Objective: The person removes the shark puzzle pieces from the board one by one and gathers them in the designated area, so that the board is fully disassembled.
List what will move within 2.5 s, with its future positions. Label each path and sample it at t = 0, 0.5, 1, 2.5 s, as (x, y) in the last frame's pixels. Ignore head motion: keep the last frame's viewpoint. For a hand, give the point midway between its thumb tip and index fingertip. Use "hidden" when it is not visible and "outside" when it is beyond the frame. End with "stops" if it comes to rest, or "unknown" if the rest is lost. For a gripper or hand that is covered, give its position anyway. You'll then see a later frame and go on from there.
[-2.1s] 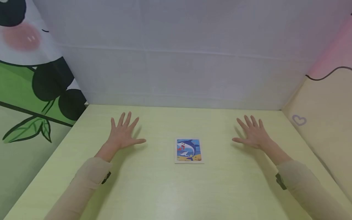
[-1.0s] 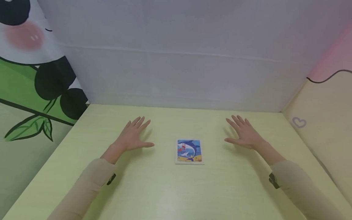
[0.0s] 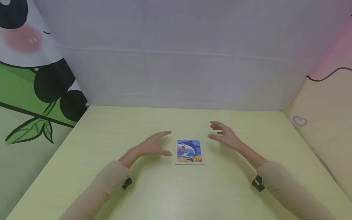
left hand: (167, 142) (171, 148) (173, 149) (175, 149)
right hand: (204, 129) (197, 138) (194, 141) (194, 144)

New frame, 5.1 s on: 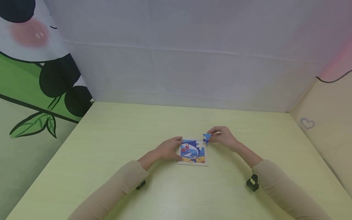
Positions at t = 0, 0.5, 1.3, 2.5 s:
light blue corner puzzle piece: (207, 138) (216, 136) (218, 135) hidden
right hand: (203, 137) (212, 135) (215, 134) unknown

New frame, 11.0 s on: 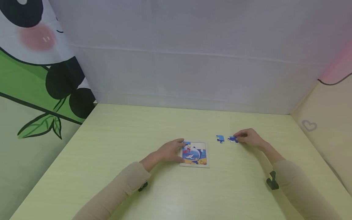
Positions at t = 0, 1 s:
right hand: (230, 137) (224, 134)

